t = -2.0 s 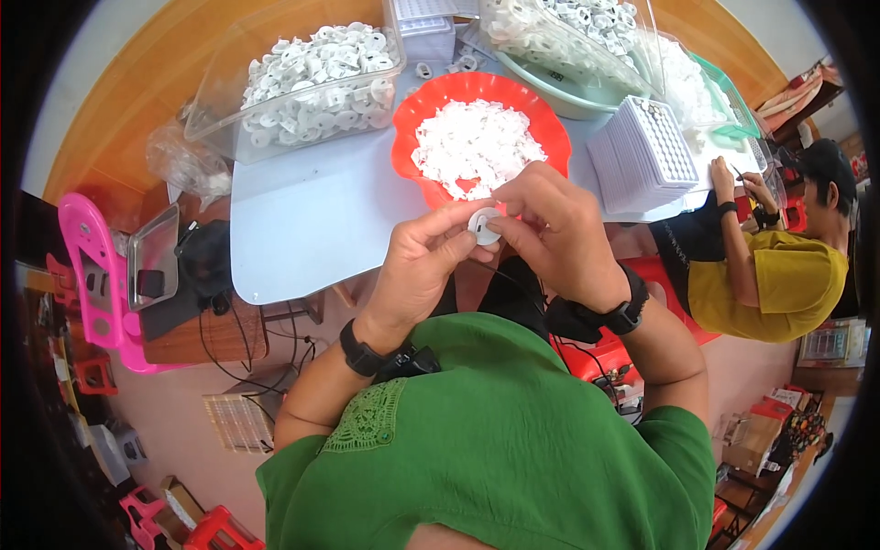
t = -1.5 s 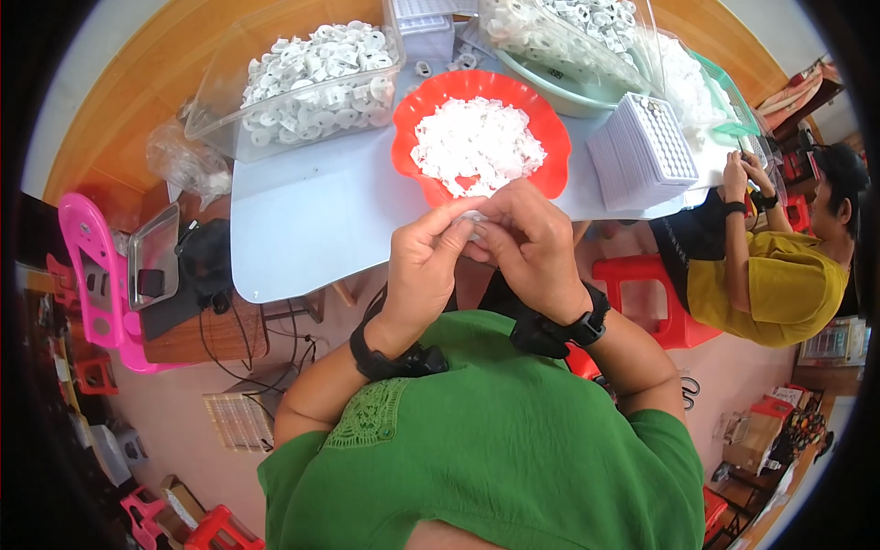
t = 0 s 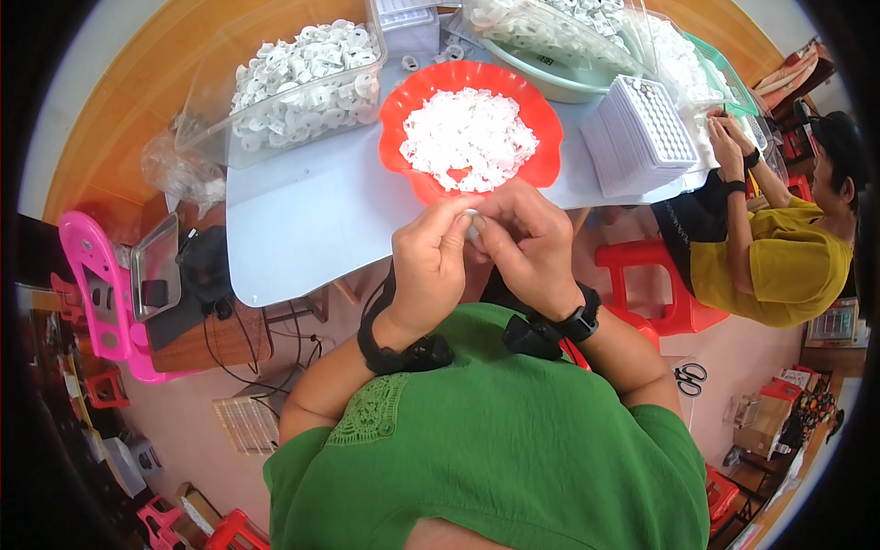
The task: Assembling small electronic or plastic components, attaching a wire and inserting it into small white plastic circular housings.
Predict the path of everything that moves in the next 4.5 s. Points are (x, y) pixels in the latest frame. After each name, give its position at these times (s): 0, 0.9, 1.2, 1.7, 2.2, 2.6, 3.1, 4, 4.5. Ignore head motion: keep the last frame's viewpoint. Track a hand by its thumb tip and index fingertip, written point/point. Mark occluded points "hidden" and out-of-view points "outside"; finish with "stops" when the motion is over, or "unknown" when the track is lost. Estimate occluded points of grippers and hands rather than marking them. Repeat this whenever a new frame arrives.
white round plastic housing: hidden hidden hidden hidden outside (493, 143) (475, 196) (487, 206) (487, 205)
left hand: (465, 219)/(481, 204) (291, 48)/(295, 42) (402, 171)/(413, 161) (405, 177)/(416, 165) (407, 181)/(414, 164) (449, 172)/(477, 156) (459, 206)/(477, 186) (470, 206)/(487, 189) (469, 205)/(486, 186)
right hand: (481, 226)/(487, 221) outside (570, 26)/(566, 20) (573, 26)/(568, 19) outside (503, 159)/(501, 118) (501, 199)/(508, 173) (660, 97)/(665, 110) (647, 95)/(655, 105)

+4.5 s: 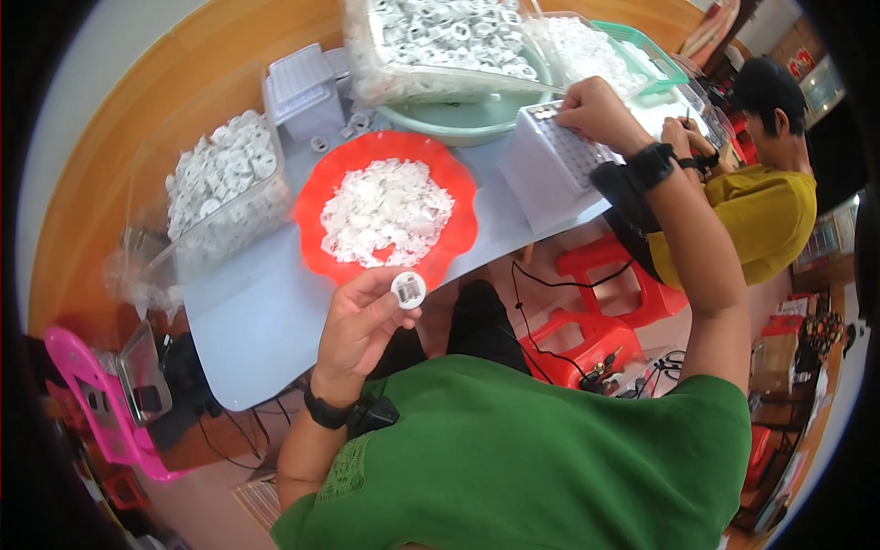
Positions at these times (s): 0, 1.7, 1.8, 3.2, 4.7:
white round plastic housing: (408, 289) (413, 303) (412, 302) (408, 308) (419, 315)
left hand: (391, 295)/(405, 269) (401, 309)/(412, 285) (400, 308)/(411, 285) (388, 313)/(410, 290) (401, 317)/(419, 300)
right hand: (558, 114)/(570, 122) (556, 111)/(552, 111) (554, 112)/(550, 112) (523, 228)/(519, 217) (437, 313)/(441, 311)

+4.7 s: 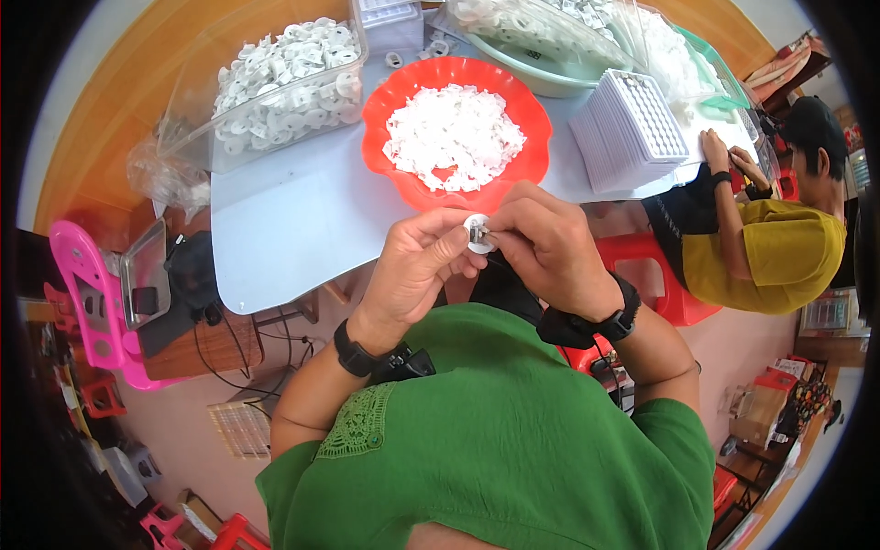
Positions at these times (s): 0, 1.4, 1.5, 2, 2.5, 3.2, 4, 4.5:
white round plastic housing: (478, 234) (477, 234) (480, 237) (482, 239) (471, 233) (478, 240) (401, 225) (411, 225)
left hand: (460, 231)/(480, 219) (468, 237)/(482, 217) (470, 238)/(484, 219) (474, 240)/(487, 222) (460, 238)/(473, 215) (485, 251)/(487, 230) (383, 224)/(400, 206) (391, 224)/(411, 210)
right hand: (499, 235)/(507, 231) (493, 240)/(508, 236) (496, 241)/(511, 237) (488, 234)/(500, 224) (491, 244)/(495, 232) (495, 254)/(496, 245) (481, 164)/(475, 155) (480, 152)/(468, 143)

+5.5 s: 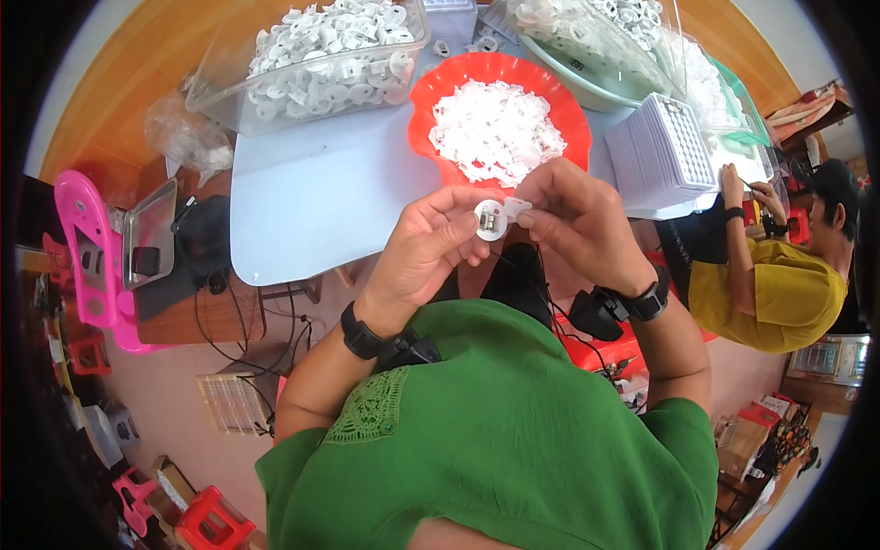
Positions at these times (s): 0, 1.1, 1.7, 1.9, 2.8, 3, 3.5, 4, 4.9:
white round plastic housing: (490, 220) (493, 224) (492, 219) (487, 223) (500, 208) (507, 213) (505, 220) (462, 177) hidden
small white plastic cover: (517, 209) (494, 219) (492, 216) hidden hidden hidden hidden hidden hidden
left hand: (471, 215)/(494, 201) (477, 218)/(495, 200) (487, 218)/(500, 194) (483, 221)/(494, 200) (475, 208)/(490, 180) (491, 227)/(501, 196) (504, 245)/(507, 198) (447, 167)/(457, 175) (420, 191)/(442, 189)
right hand: (528, 215)/(520, 210) (518, 229)/(498, 218) (504, 222)/(507, 212) (498, 226)/(503, 219) (516, 212)/(514, 204) (527, 219)/(527, 213) (520, 224)/(524, 217) (520, 238)/(526, 231) (591, 25)/(584, 21)

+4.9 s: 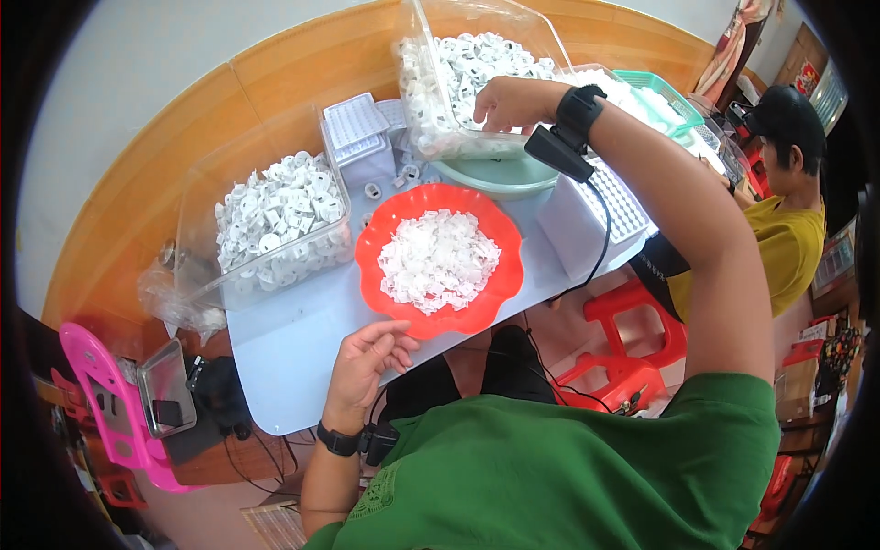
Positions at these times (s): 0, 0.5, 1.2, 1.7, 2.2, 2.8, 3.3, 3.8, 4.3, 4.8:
white round plastic housing: hidden hidden (441, 342) (449, 343) (466, 332) (464, 327) (471, 330) (478, 341) (487, 345) (470, 337)
left hand: (387, 336)/(405, 327) (392, 341)/(410, 333) (432, 356)/(444, 320) (431, 345)/(453, 333) (452, 336)/(466, 322) (448, 332)/(465, 316) (457, 340)/(468, 313) (474, 352)/(480, 327) (482, 357)/(490, 332) (462, 346)/(467, 314)
right hand: (487, 127)/(482, 121) (498, 84)/(490, 81) (458, 338)/(457, 323) (569, 278)/(568, 275) (592, 164)/(588, 161) (591, 179)/(592, 177) (587, 220)/(587, 218) (498, 341)/(498, 338) (499, 345)/(502, 331) (611, 158)/(608, 154)

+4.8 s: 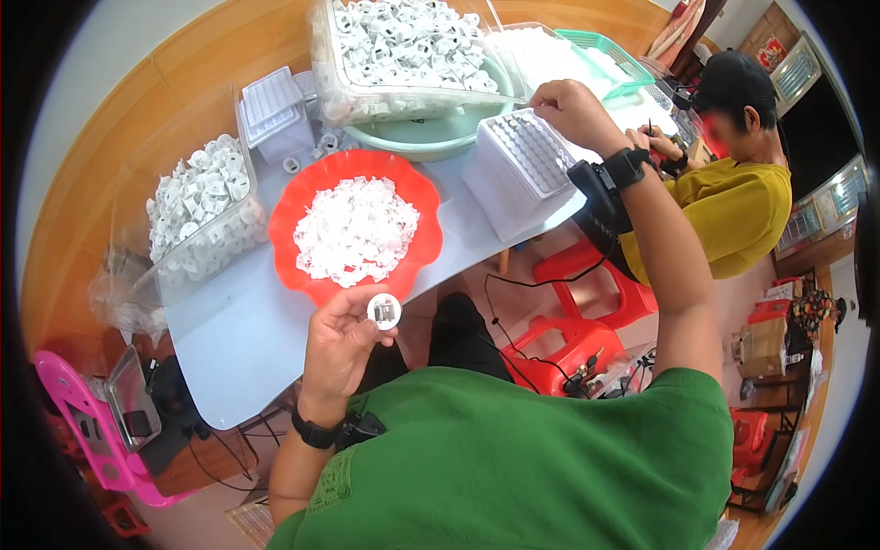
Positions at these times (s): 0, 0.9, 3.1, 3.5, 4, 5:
white round plastic housing: (384, 311) (382, 310) (378, 323) (382, 321) (374, 320) (323, 323)
left hand: (373, 321)/(381, 286) (371, 322)/(380, 292) (375, 331)/(376, 304) (375, 329)/(377, 300) (381, 334)/(379, 309) (314, 329)/(320, 310)
right hand: (541, 109)/(538, 106) (471, 255)/(477, 248) (387, 319)/(395, 307) (383, 321)/(393, 315) (394, 327)/(394, 321) (383, 256)/(385, 256)

